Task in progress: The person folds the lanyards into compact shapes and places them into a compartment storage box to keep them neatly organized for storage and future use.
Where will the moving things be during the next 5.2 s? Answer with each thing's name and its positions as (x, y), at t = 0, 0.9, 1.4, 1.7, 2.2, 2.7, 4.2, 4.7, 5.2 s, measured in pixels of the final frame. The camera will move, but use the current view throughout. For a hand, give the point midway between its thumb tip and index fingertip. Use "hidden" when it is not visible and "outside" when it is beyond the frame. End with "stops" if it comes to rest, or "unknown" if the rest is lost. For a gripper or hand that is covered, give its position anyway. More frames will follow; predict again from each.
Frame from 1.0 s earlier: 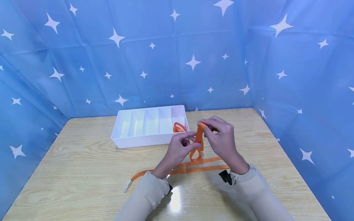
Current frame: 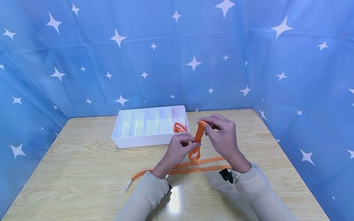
orange lanyard: (198, 138) (194, 140) (190, 141) (188, 143) (187, 145) (185, 143) stops
left hand: (204, 143) (202, 142) (194, 135) (191, 133) (189, 129) (189, 127) (191, 130) (188, 127) (187, 126)
right hand: (204, 122) (203, 127) (200, 142) (197, 152) (194, 159) (194, 155) (188, 146) (189, 147) (188, 151)

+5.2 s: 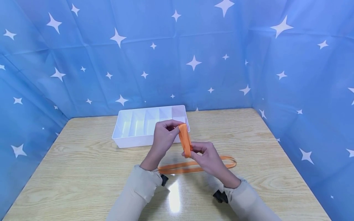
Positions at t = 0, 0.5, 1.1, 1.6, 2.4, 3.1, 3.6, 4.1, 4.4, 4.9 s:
orange lanyard: (185, 141) (187, 144) (193, 143) (198, 140) (197, 137) (196, 138) (194, 139) (192, 138) (189, 136) (175, 125)
left hand: (187, 126) (190, 129) (194, 135) (199, 138) (200, 139) (201, 142) (199, 143) (197, 140) (194, 138) (181, 128)
right hand: (188, 150) (188, 154) (195, 148) (200, 142) (199, 137) (197, 140) (196, 142) (195, 141) (197, 137) (198, 128)

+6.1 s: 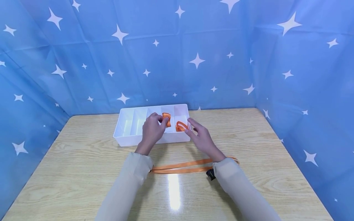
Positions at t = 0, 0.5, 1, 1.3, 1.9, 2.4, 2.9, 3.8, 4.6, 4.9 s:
orange lanyard: (166, 120) (169, 120) (170, 123) (170, 124) (171, 125) (170, 126) stops
left hand: (172, 121) (173, 122) (174, 125) (175, 126) (175, 125) (176, 122) (179, 123) (182, 132) (187, 151) (188, 155)
right hand: (191, 124) (192, 123) (192, 124) (191, 124) (192, 124) (192, 124) (191, 124) (196, 131) (197, 147) (198, 153)

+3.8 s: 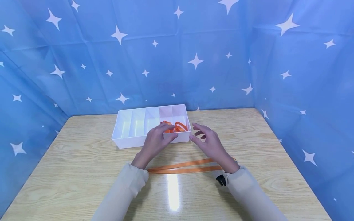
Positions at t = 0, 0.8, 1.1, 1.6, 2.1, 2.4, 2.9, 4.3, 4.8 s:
orange lanyard: (186, 168) (186, 168) (186, 168) (186, 168) (188, 168) (188, 168) (188, 169) (189, 164) (189, 157)
left hand: (181, 132) (186, 151) (186, 155) (187, 162) (186, 167) (185, 168) (184, 170) (185, 167) (188, 154)
right hand: (195, 131) (196, 147) (197, 153) (201, 160) (204, 164) (205, 164) (205, 170) (206, 167) (204, 162)

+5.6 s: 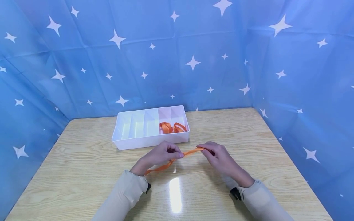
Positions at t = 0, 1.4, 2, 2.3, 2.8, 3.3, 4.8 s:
orange lanyard: (189, 152) (191, 134) (188, 138) (189, 139) (187, 141) (187, 141) (186, 137)
left hand: (187, 157) (194, 137) (195, 132) (196, 131) (196, 132) (195, 128) (194, 124)
right hand: (203, 149) (202, 133) (195, 138) (195, 137) (193, 139) (191, 141) (186, 143)

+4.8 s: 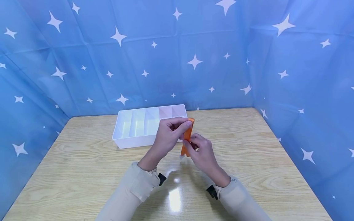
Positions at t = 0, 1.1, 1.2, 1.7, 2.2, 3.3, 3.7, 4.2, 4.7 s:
orange lanyard: (188, 136) (182, 141) (182, 142) (183, 142) (185, 142) (192, 143) (198, 140) stops
left hand: (196, 123) (182, 116) (182, 117) (183, 123) (187, 127) (195, 140) (198, 142) (205, 147) (204, 147)
right hand: (188, 143) (184, 151) (184, 151) (186, 150) (186, 147) (193, 139) (198, 134) (201, 133) (201, 133)

